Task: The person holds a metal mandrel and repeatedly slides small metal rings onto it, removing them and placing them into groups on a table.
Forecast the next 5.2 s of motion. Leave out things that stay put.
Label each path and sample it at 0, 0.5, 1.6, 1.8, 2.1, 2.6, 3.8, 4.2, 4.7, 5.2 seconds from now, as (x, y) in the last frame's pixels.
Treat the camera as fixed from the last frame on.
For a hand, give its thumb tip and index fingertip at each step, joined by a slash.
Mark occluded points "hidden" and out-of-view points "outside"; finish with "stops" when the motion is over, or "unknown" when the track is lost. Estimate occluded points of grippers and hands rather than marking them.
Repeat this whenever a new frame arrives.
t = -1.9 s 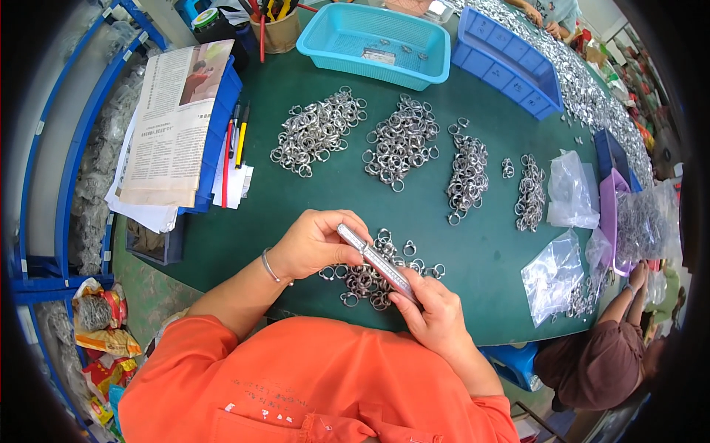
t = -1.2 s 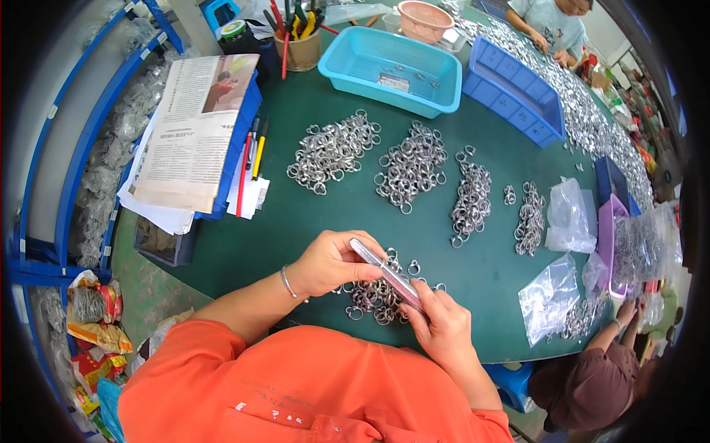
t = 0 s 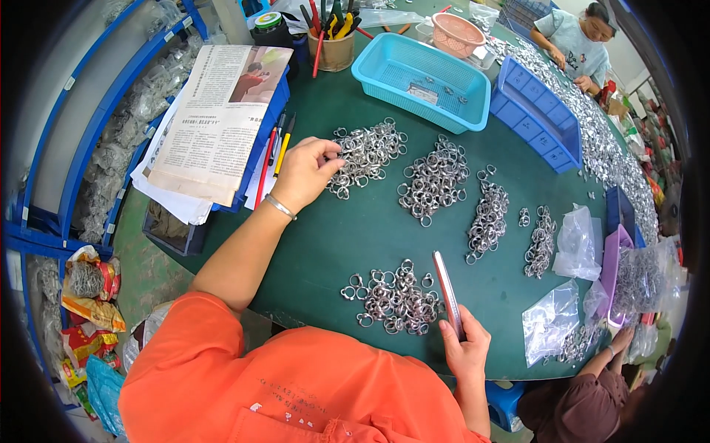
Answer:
tapered metal ring mandrel: (448, 297) (447, 298) (443, 298) (448, 305) (474, 297) (461, 278) (465, 290) (474, 295) (429, 305) (396, 301)
small silver ring: (336, 157) (350, 160) (395, 126) (413, 82) hidden hidden hidden hidden hidden hidden
small silver ring: hidden hidden hidden hidden hidden (408, 275) (425, 303) (424, 304) (398, 254) (398, 301)
left hand: (334, 156)/(334, 150) (338, 159)/(347, 150) (385, 126)/(391, 126) (399, 77)/(404, 82) (419, 157)/(422, 154) (405, 273)/(408, 268) (415, 297)/(420, 294) (414, 299)/(422, 296) (390, 256)/(399, 248) (390, 316)/(403, 295)
right hand: (444, 323)/(455, 307) (442, 323)/(453, 307) (437, 322)/(449, 307) (440, 328)/(452, 312) (460, 321)/(471, 308) (434, 302)/(450, 281) (427, 311)/(448, 287) (428, 311)/(451, 294) (421, 336)/(433, 316) (409, 331)/(417, 308)

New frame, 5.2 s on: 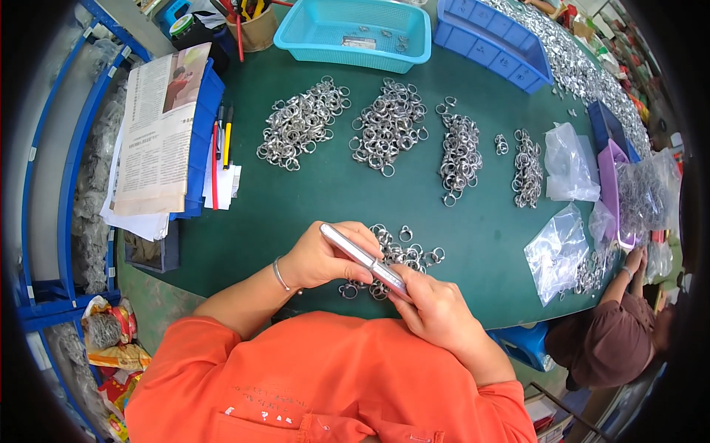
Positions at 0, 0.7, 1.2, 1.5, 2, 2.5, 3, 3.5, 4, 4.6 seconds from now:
tapered metal ring mandrel: (374, 266) (384, 262) (370, 272) (364, 272) (377, 261) (444, 253) (452, 247) (448, 228) (454, 231) (452, 235)
small silver ring: (374, 265) (332, 217) (370, 272) (366, 272) (356, 240) (379, 143) hidden hidden hidden hidden
small silver ring: (405, 234) (405, 234) (405, 234) (405, 234) (405, 234) (405, 234) (402, 234) (405, 251) (406, 251) (409, 256)
left hand: (369, 284)/(378, 258) (324, 207)/(328, 200) (365, 287)/(376, 264) (362, 290)/(370, 264) (350, 249)/(354, 231) (375, 143)/(378, 141) (399, 233)/(400, 226) (393, 251)/(395, 244) (393, 253)/(402, 242) (399, 265)/(401, 234)
right hand: (396, 295)/(398, 268) (406, 295)/(406, 269) (397, 299)/(396, 273) (396, 296)/(393, 271) (399, 298)/(396, 271) (435, 289)/(444, 265) (438, 283)/(447, 262) (406, 265)/(428, 233) (410, 262)/(431, 233) (414, 261)/(432, 235)

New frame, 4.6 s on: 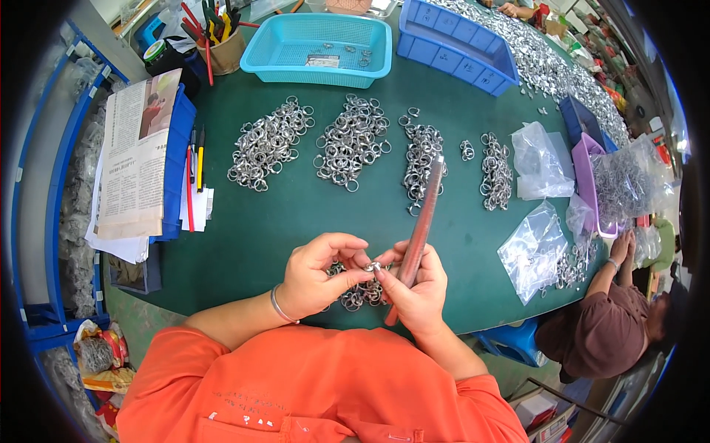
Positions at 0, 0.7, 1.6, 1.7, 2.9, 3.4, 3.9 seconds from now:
tapered metal ring mandrel: (417, 244) (401, 256) (396, 240) (394, 241) (350, 270) (368, 266) (346, 277)
small silver ring: (374, 267) (368, 268) (338, 216) (334, 209) (338, 264) (290, 210) (331, 271)
left hand: (366, 276)/(365, 246) (359, 257)/(365, 261) (336, 218)/(347, 210) (329, 210)/(340, 201) (338, 275)/(344, 251) (291, 211)/(296, 204) (327, 284)/(332, 260)
right hand: (381, 271)/(397, 245) (375, 276)/(385, 260) (377, 279)/(386, 260) (378, 279)/(387, 263) (373, 297)/(371, 270) (384, 296)/(382, 270) (372, 302)/(368, 275)

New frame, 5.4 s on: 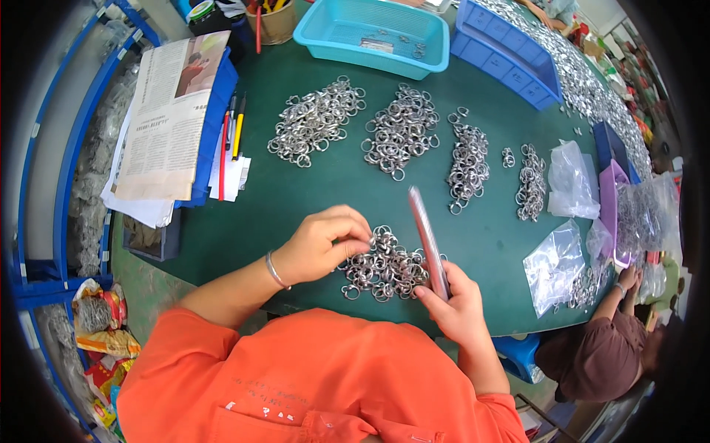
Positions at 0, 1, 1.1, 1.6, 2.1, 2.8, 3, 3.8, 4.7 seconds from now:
tapered metal ring mandrel: (430, 247) (434, 239) (436, 237) (428, 234) (407, 254) (435, 247) (427, 256) (409, 245) (375, 261)
small silver ring: (371, 241) (387, 264) (389, 266) (391, 267) (393, 265) (388, 264) (388, 265) (359, 225) (373, 258)
left hand: (362, 247)/(363, 243) (375, 259)/(383, 257) (376, 260)/(383, 259) (380, 271)/(384, 265) (385, 258)/(391, 257) (379, 259)/(386, 252) (378, 259)/(387, 253) (350, 220)/(364, 210) (369, 274)/(381, 243)
right hand: (420, 289)/(427, 265) (396, 273)/(417, 249) (394, 273)/(414, 251) (393, 274)/(409, 254) (393, 273)/(403, 259) (395, 272)/(412, 257) (393, 275)/(410, 260) (408, 279)/(415, 260) (391, 290)/(397, 263)

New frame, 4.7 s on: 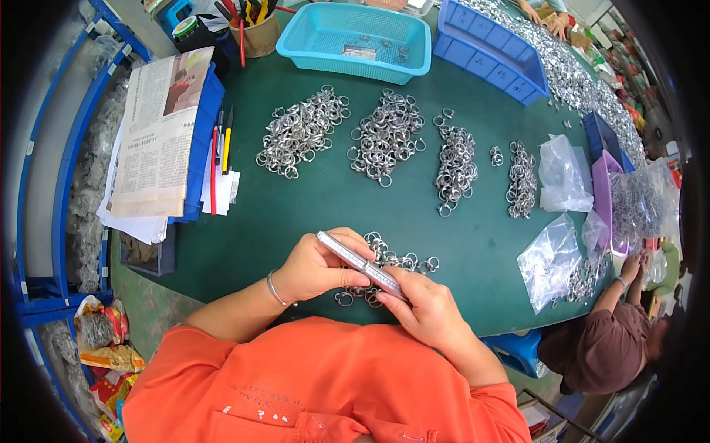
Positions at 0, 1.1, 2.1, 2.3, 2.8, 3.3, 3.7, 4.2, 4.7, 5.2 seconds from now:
tapered metal ring mandrel: (367, 268) (368, 268) (452, 251) (440, 258) (473, 266) (484, 258) (461, 261) (456, 262) stops
left hand: (362, 281)/(372, 251) (364, 281)/(370, 259) (359, 210)/(364, 192) (360, 285)/(373, 251) (363, 267)/(368, 244) (354, 242)/(354, 223) (350, 234)/(352, 225) (343, 233)/(341, 229) (336, 229)/(336, 228) (334, 229)/(335, 226)
right hand: (384, 296)/(389, 269) (386, 294)/(392, 265) (441, 285)/(450, 270) (430, 293)/(443, 274) (455, 268)/(461, 259) (477, 263)/(469, 245) (458, 267)/(446, 256) (453, 267)/(442, 258) (451, 272)/(442, 263) (452, 275)/(442, 267)

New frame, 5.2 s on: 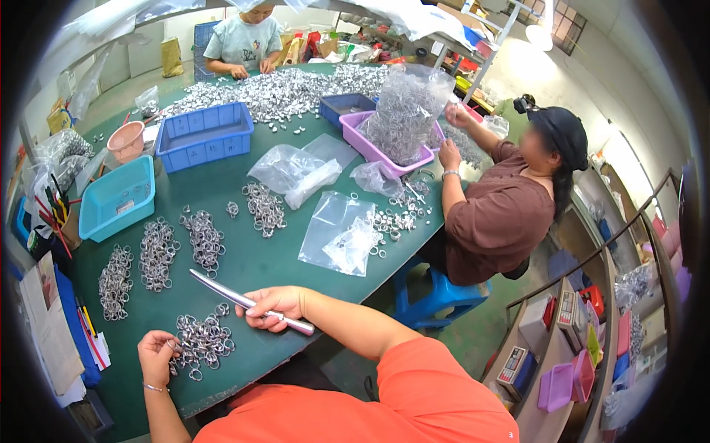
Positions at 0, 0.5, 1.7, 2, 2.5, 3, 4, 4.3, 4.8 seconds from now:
tapered metal ring mandrel: (250, 306) (249, 313) (252, 311) (253, 299) (255, 286) (265, 276) (229, 286) (222, 291) (228, 286)
small silver ring: hidden hidden hidden hidden hidden (227, 311) (216, 323) stops
left hand: (172, 340)/(170, 338) (168, 346)/(169, 344) (173, 348)/(172, 348) (207, 362)/(199, 344) (217, 338)/(211, 334) (225, 317)/(221, 313) (209, 320)/(209, 316) (203, 324)/(199, 318) (208, 332)/(202, 325)
right hand: (250, 314)/(242, 314) (250, 324)/(241, 323) (246, 316)/(238, 319) (259, 304)/(250, 308) (259, 296)/(250, 296) (264, 288)/(258, 284) (220, 319)/(222, 299) (214, 326)/(216, 305) (217, 321)/(221, 301)

